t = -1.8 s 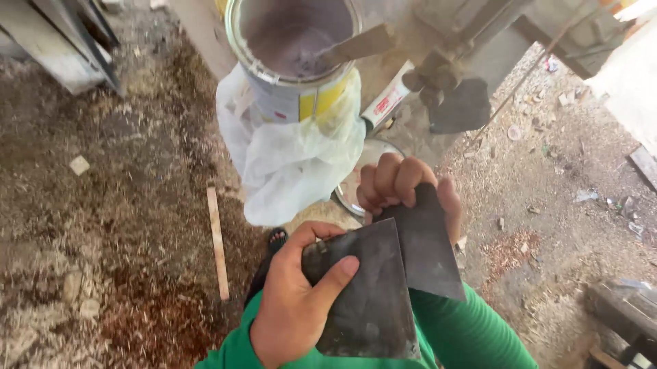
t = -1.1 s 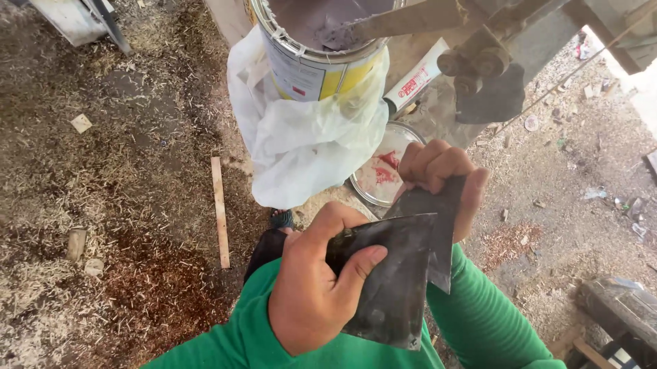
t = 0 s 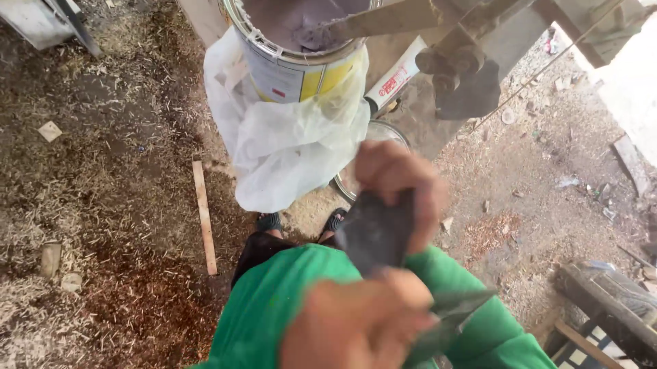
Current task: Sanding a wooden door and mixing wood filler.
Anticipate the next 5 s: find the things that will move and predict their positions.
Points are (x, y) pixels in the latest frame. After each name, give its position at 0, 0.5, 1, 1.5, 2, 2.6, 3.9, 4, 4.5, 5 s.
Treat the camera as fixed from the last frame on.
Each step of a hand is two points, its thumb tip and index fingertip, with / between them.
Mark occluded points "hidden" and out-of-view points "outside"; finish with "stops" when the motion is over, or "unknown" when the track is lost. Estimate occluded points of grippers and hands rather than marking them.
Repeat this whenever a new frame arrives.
dark wide metal scraper: (441, 323) (355, 281) (362, 293) (354, 294) (389, 355) (220, 280) (347, 259) (333, 261) (233, 274) (293, 289)
gray metal scraper: (378, 231) (478, 229) (415, 236) (464, 253) (352, 239) (350, 243) (324, 208) (324, 205) (371, 225) (396, 160)
left hand: (410, 312)/(395, 296) (353, 273)/(340, 254) (365, 276)/(350, 256) (355, 284)/(340, 263) (375, 337)/(362, 314) (231, 285)/(203, 255) (340, 269)/(327, 260) (342, 286)/(338, 277) (236, 261)/(211, 253) (293, 283)/(283, 276)
right hand: (446, 167)/(399, 193) (512, 131)/(473, 187) (462, 148)/(421, 192) (497, 152)/(448, 207) (394, 196)/(372, 205) (336, 218)/(340, 189) (335, 183)/(325, 168) (341, 174)/(333, 159) (372, 196)/(368, 169) (399, 157)/(409, 123)

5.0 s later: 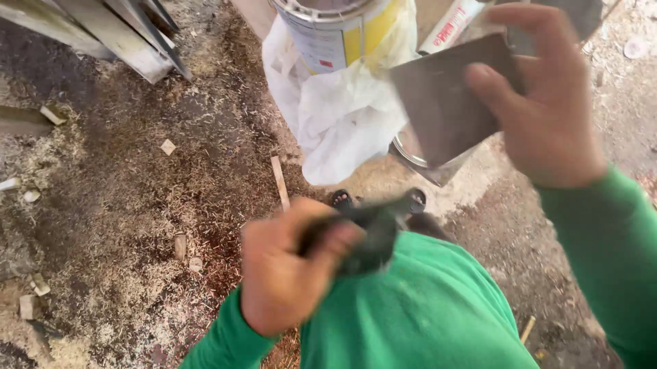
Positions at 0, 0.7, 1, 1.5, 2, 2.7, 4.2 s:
dark wide metal scraper: (357, 238) (293, 176) (324, 181) (322, 198) (316, 191) (339, 200) (327, 219)
gray metal scraper: (457, 98) (407, 176) (418, 164) (442, 149) (408, 147) (416, 161) (371, 191)
left hand: (356, 232)/(348, 227) (255, 192)/(255, 167) (350, 194)/(334, 170) (339, 209)/(342, 188) (336, 208)/(329, 183) (358, 218)/(360, 194) (342, 241)/(349, 218)
right hand: (459, 94)/(468, 53) (426, 220)/(387, 182) (440, 208)/(402, 166) (439, 217)/(405, 178) (419, 211)/(377, 178) (423, 229)/(377, 193) (392, 252)/(344, 224)

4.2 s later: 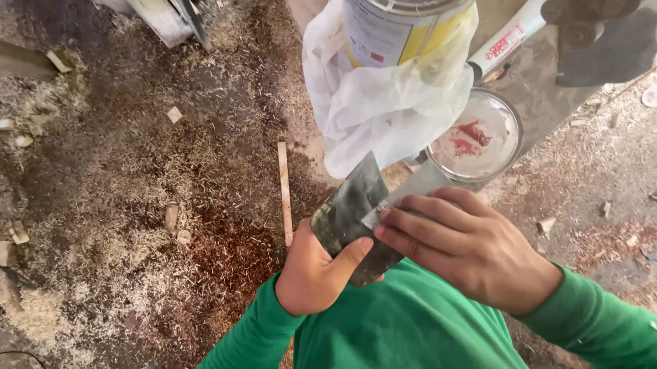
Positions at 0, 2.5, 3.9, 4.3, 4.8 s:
dark wide metal scraper: (354, 217) (226, 230) (340, 254) (339, 265) (246, 252)
gray metal scraper: (411, 197) (308, 270) (431, 214) (394, 233) (351, 147)
left hand: (368, 242)/(377, 220) (203, 194)/(234, 175) (335, 210)/(294, 201) (330, 226)/(293, 210) (218, 228)/(197, 219)
right hand: (421, 263)/(379, 226) (329, 291)/(312, 291) (524, 126)/(431, 136) (444, 196)/(404, 159) (366, 103)/(367, 107)

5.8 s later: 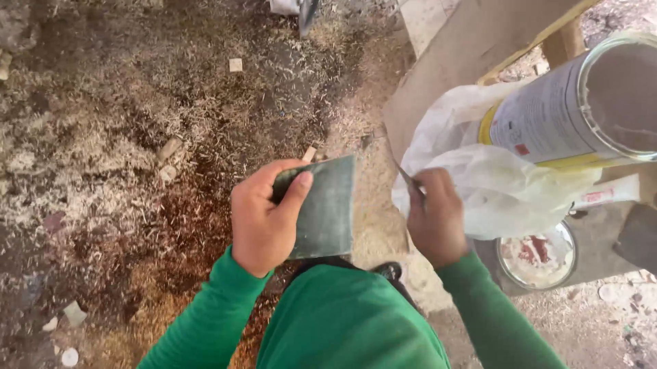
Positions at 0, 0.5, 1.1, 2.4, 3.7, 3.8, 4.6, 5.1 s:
dark wide metal scraper: (318, 208) (290, 198) (366, 205) (379, 176) (385, 220) (401, 228) (438, 215) (533, 147)
gray metal scraper: (409, 182) (392, 216) (400, 187) (453, 236) hidden hidden hidden hidden
left hand: (307, 181)/(306, 173) (261, 174)/(281, 167) (329, 172)/(364, 182) (369, 166)/(380, 159) (349, 201)/(366, 196) (365, 208)/(384, 210) (413, 201)/(424, 206) (508, 127)/(508, 151)
right hand: (411, 197)/(407, 187) (410, 199)/(413, 196) (398, 224)/(395, 209) (458, 247)/(479, 233) outside outside outside outside

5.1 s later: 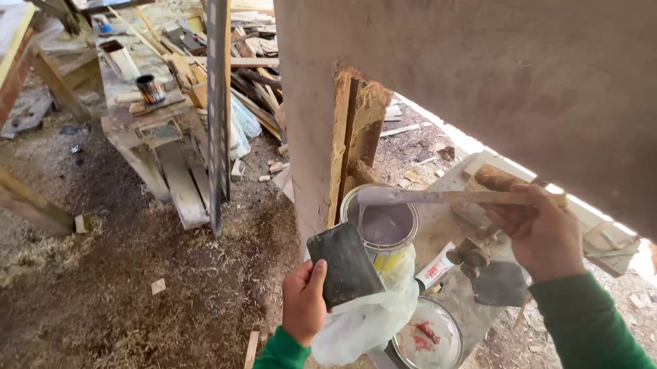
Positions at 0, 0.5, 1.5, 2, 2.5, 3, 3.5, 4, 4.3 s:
dark wide metal scraper: (345, 266) (345, 259) (347, 260) (343, 272) (338, 288) (327, 299) (346, 317) (332, 319) (310, 306)
gray metal scraper: hidden hidden hidden hidden hidden hidden hidden (390, 317) (415, 307)
wooden stirring stick: (462, 198) (470, 198) (461, 254) (469, 260) (463, 229) (420, 213) stops
left hand: (322, 262)/(334, 275) (324, 257)/(334, 275) (325, 260)/(339, 274) (320, 274)/(334, 285) (312, 295)/(328, 297) (302, 322)/(317, 330) (317, 340)/(332, 323) (296, 336)/(307, 317) (282, 327)/(291, 304)
right hand: (535, 186)/(513, 189) (576, 201)/(560, 199) (580, 270)/(551, 271) (606, 300)/(570, 283) (598, 264)/(568, 246) (458, 257)/(462, 235) (377, 358)/(368, 343) (389, 352)/(393, 327) (429, 320)/(424, 296)

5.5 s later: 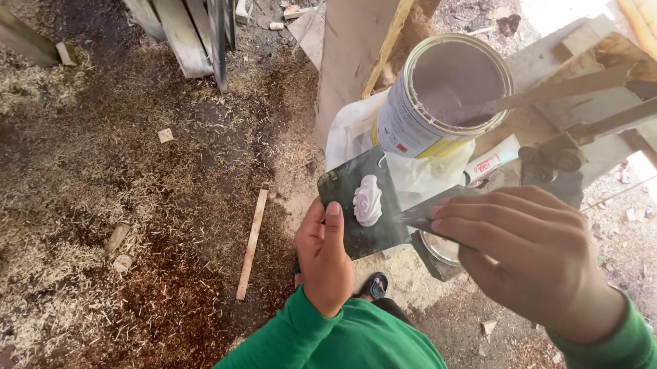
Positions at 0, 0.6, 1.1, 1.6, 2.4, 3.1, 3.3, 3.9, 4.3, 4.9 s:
dark wide metal scraper: (363, 204) (367, 211) (332, 198) (308, 196) (320, 203) (337, 247) (334, 244) (327, 245) (329, 246) (331, 249)
gray metal scraper: (436, 210) (394, 224) (493, 99) (481, 135) (491, 199) (499, 245) (486, 239) (480, 240) (479, 239) (475, 243)
left hand: (335, 205)/(353, 186) (343, 208)/(361, 203) (300, 198)/(313, 185) (280, 198)/(293, 186) (289, 201)/(303, 187) (316, 239)/(324, 223) (313, 237)/(321, 221) (307, 237)/(314, 222) (309, 237)/(318, 222) (300, 237)/(316, 226)
right hand: (461, 235)/(442, 222) (417, 248)/(399, 234) (509, 102)/(510, 86) (520, 147)/(492, 134) (555, 128)/(535, 124) (494, 243)/(486, 237) (488, 239)/(483, 232) (481, 240)/(474, 232) (482, 238)/(475, 229) (477, 245)/(473, 234)

